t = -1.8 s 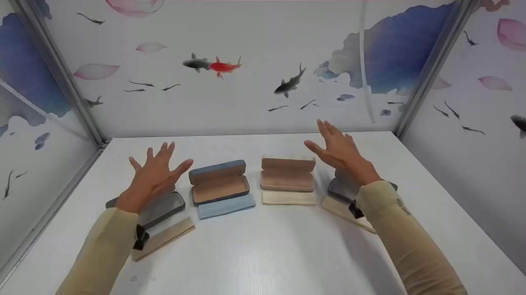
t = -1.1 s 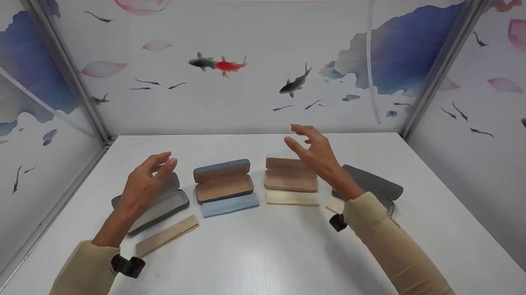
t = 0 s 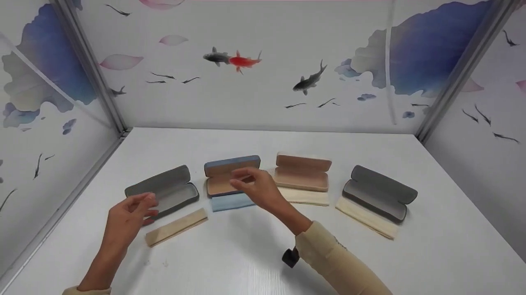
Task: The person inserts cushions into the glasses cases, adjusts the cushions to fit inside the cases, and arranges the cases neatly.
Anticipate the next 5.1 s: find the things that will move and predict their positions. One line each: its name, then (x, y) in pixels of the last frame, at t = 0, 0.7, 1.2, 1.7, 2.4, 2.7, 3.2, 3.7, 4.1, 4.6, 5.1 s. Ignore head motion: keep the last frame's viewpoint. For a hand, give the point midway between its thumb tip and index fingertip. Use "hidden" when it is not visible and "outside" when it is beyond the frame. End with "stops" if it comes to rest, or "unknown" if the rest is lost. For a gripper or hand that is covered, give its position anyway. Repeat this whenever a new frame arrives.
tan folded cloth: (177, 227) (177, 227) (176, 228) (175, 229) (169, 217) (167, 210) (167, 201) (163, 200) (164, 201) stops
left hand: (159, 194) (149, 225) (154, 234) (156, 236) (148, 220) (147, 216) (147, 207) (143, 205) (144, 206) (144, 209) (139, 209)
right hand: (236, 179) (209, 205) (206, 209) (204, 214) (200, 205) (199, 197) (198, 185) stops

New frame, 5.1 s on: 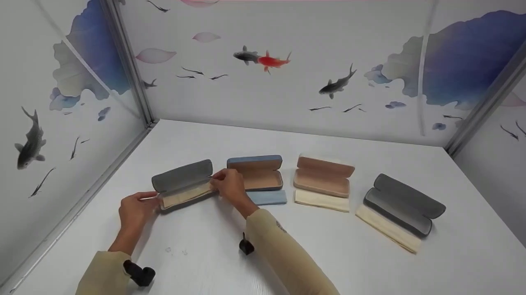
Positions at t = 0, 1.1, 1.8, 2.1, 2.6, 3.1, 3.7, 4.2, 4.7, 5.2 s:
gray glasses case: (184, 182) (185, 185) (188, 182) (188, 184) (189, 186) (191, 188) (191, 189) (192, 189) (193, 189) (196, 188)
left hand: (163, 198) (160, 182) (161, 184) (163, 186) (164, 189) (168, 194) (169, 196) (169, 198) stops
right hand: (217, 180) (215, 164) (215, 166) (213, 171) (214, 177) (216, 179) (216, 182) stops

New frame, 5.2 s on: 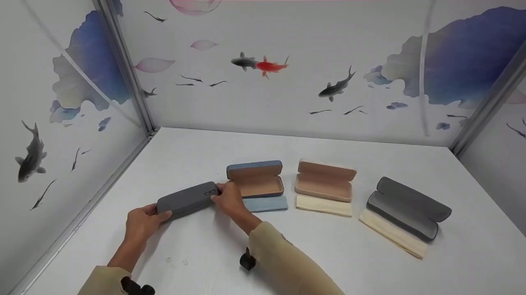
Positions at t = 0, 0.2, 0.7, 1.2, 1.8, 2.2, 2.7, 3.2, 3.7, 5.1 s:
gray glasses case: (188, 201) (188, 201) (180, 208) stops
light blue folded cloth: (265, 204) (265, 204) (265, 204) (265, 204) (265, 204) (265, 204) (265, 204) (265, 204) (263, 208) (256, 196)
left hand: (169, 209) (169, 209) (161, 198) (162, 176) (212, 164) (234, 165) (238, 178) (237, 197) (239, 205) (237, 189)
right hand: (217, 192) (218, 191) (217, 186) (237, 174) (275, 164) (291, 167) (290, 177) (289, 193) (287, 200) (286, 189)

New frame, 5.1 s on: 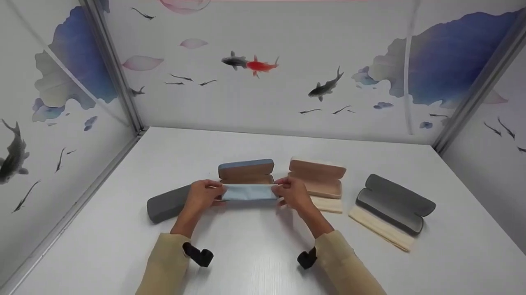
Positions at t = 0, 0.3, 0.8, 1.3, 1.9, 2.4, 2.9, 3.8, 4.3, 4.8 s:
light blue folded cloth: (249, 193) (247, 187) (246, 181) (245, 183) stops
left hand: (229, 188) (228, 185) (228, 179) (226, 180) (227, 182) (226, 182) (219, 172) (228, 167) (227, 171) (227, 174)
right hand: (277, 187) (274, 180) (274, 174) (273, 177) (273, 177) (272, 177) (275, 158) (273, 161) (274, 164) (273, 167)

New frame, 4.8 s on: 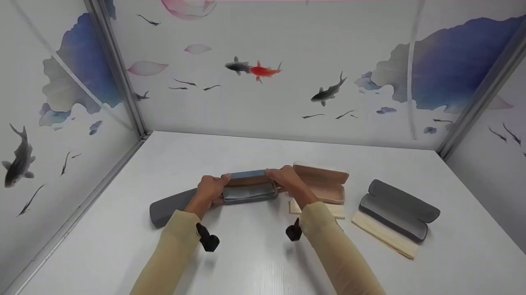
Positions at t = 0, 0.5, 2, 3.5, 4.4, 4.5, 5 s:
left hand: (230, 179) (231, 182) (232, 188) (248, 170) (294, 172) (297, 174) (298, 184)
right hand: (276, 172) (278, 175) (274, 186) (302, 172) (341, 179) (343, 181) (346, 188)

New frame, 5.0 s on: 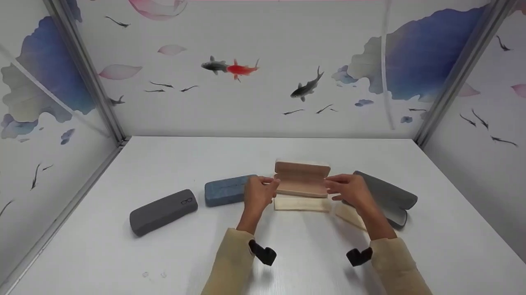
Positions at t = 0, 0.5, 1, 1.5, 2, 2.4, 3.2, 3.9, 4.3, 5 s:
cream folded cloth: (302, 204) (302, 204) (303, 206) (302, 208) (302, 204) (302, 198) (305, 185) (305, 179) (304, 182) (303, 185)
left hand: (281, 181) (281, 197) (283, 204) (281, 204) (279, 198) (278, 191) (283, 180) (282, 173) (283, 175) (279, 173)
right hand: (328, 181) (329, 197) (326, 203) (325, 206) (327, 200) (325, 194) (331, 181) stops

